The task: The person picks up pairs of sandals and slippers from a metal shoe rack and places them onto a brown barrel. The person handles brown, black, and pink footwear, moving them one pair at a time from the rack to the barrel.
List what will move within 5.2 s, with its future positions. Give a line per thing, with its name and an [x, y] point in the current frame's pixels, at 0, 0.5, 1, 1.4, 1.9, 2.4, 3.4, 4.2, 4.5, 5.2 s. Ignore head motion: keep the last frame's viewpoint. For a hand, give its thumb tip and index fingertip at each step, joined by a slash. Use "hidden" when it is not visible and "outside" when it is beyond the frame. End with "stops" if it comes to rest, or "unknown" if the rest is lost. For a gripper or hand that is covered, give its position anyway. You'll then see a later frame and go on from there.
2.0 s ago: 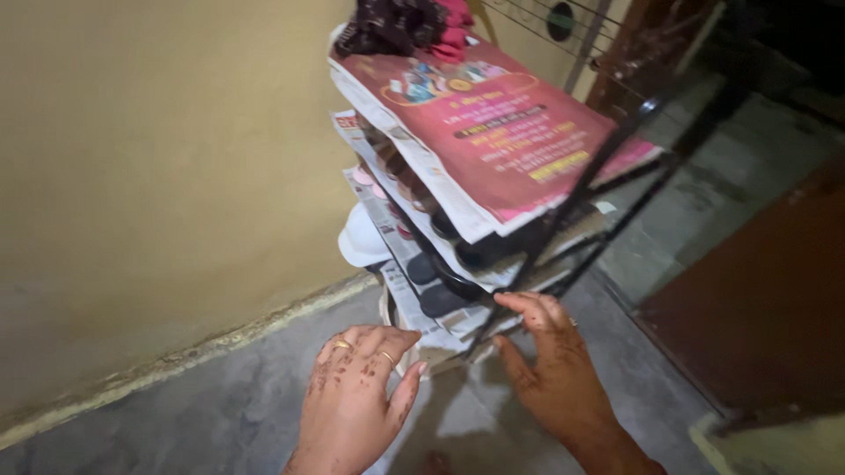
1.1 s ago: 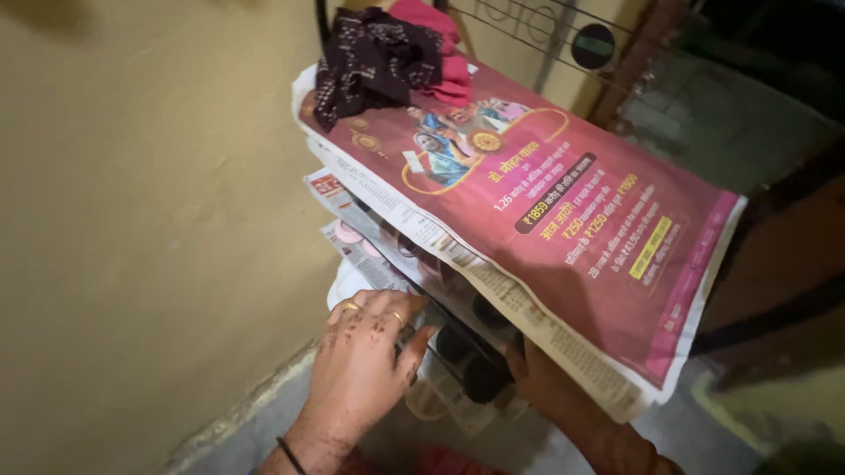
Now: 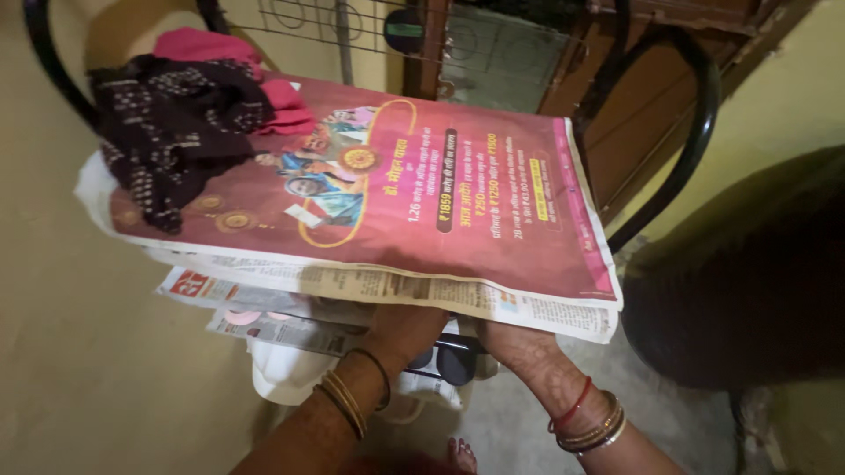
black strap sandal: hidden hidden [443, 333] [523, 377] [708, 430] outside outside outside outside outside
black strap sandal: hidden hidden [504, 374] [598, 458] outside outside outside outside outside outside
left hand: [451, 303]/[453, 289] [445, 318]/[446, 310] [466, 392]/[460, 367] [541, 471]/[530, 426] outside/[693, 460] outside outside outside outside outside
right hand: [479, 309]/[476, 296] [480, 320]/[478, 312] [493, 394]/[484, 342] [581, 471]/[569, 415] outside/[770, 450] outside outside outside outside outside

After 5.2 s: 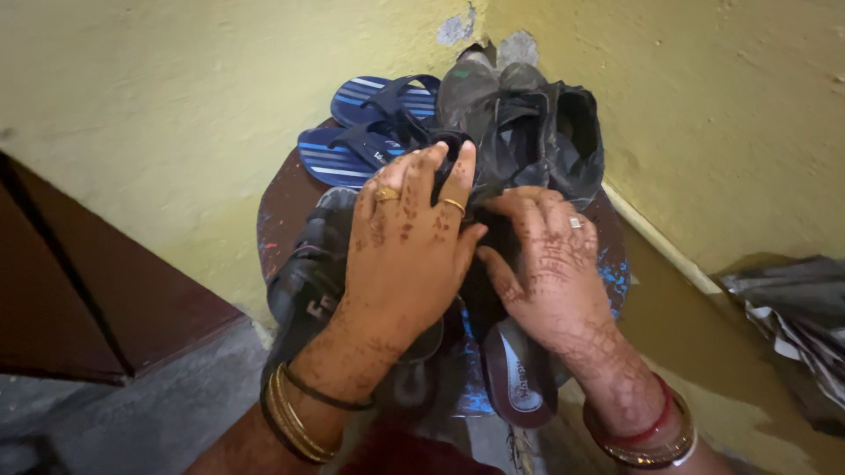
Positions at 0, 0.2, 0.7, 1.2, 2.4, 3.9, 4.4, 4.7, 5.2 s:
black strap sandal: [442, 152] [466, 168] stops
black strap sandal: [499, 231] [488, 290] stops
left hand: [480, 229]/[466, 144] [480, 256]/[453, 155] [427, 317]/[381, 224] outside unknown
right hand: [485, 258]/[494, 199] [482, 268]/[490, 210] [433, 300]/[441, 200] outside unknown

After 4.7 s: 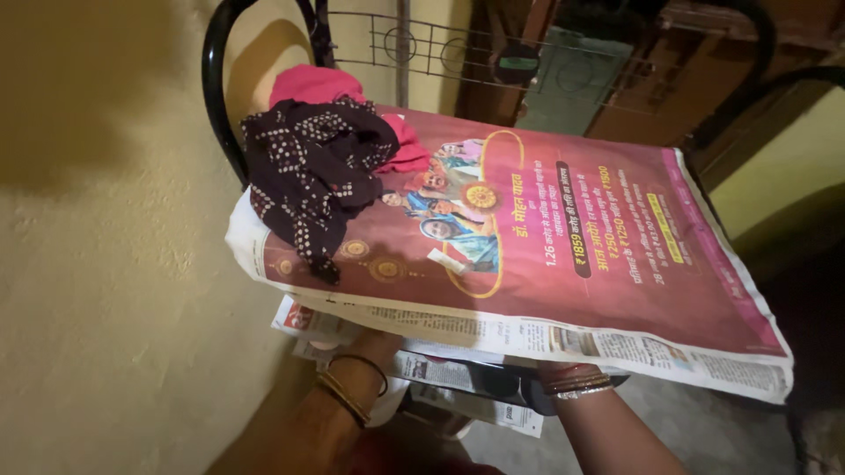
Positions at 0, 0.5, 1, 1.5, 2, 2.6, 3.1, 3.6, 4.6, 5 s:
pink sandal with beige strap: hidden hidden [430, 405] outside outside outside outside outside outside outside
pink sandal with beige strap: hidden hidden [505, 425] outside outside outside outside outside outside outside
left hand: [434, 291]/[422, 271] [423, 300]/[416, 282] [411, 370]/[418, 347] outside/[550, 444] outside outside outside outside outside outside
right hand: [512, 288]/[524, 267] [510, 299]/[516, 279] [521, 407]/[520, 377] outside outside outside outside outside outside outside

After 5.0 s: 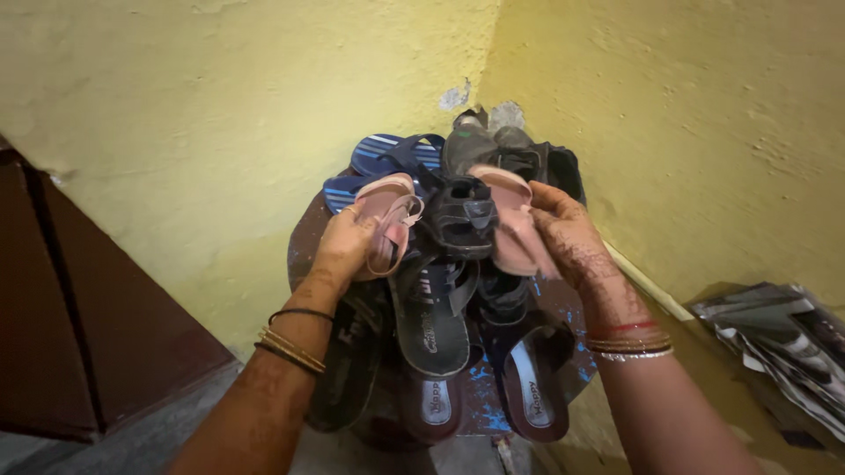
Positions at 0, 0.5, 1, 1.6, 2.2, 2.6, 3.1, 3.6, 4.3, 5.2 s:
pink sandal with beige strap: [387, 222] [369, 209] [352, 247] stops
pink sandal with beige strap: [512, 220] [492, 218] [492, 257] stops
left hand: [374, 217]/[362, 200] [380, 244]/[346, 205] [294, 468]/[238, 408] outside unknown
right hand: [524, 209]/[520, 190] [515, 217]/[519, 180] [363, 414]/[337, 362] outside unknown

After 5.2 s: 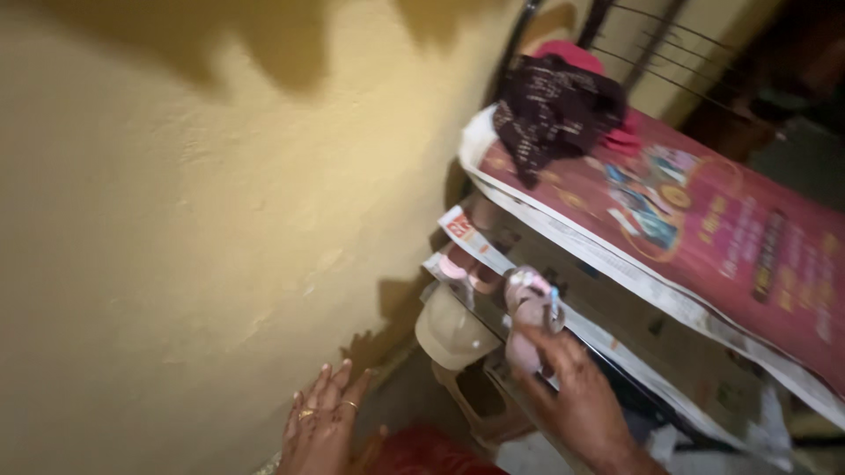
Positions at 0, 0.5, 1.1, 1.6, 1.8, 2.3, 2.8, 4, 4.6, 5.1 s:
small pink child's shoe with flowers: [531, 317] outside outside hidden hidden hidden outside outside stops
left hand: [379, 431]/[363, 366] outside/[487, 436] outside outside unknown
right hand: [519, 377]/[525, 329] outside outside outside outside outside outside outside outside outside

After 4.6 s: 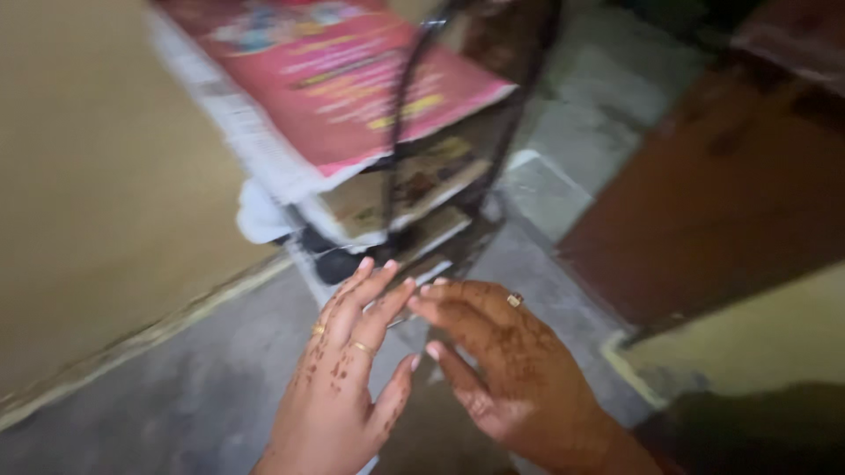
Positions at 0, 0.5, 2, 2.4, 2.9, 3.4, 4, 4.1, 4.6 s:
small pink child's shoe with flowers: hidden hidden [246, 65] [222, 100] [230, 197] [313, 442] outside outside outside
left hand: [414, 365]/[407, 285] [103, 340]/[58, 259] [87, 100]/[89, 50] [114, 102]/[126, 53] [172, 186]/[202, 143] [250, 391]/[295, 368] outside outside outside
right hand: [432, 352]/[420, 304] [224, 234]/[217, 182] [241, 65]/[262, 44] [204, 139]/[223, 118] [175, 238]/[213, 214] outside outside outside outside

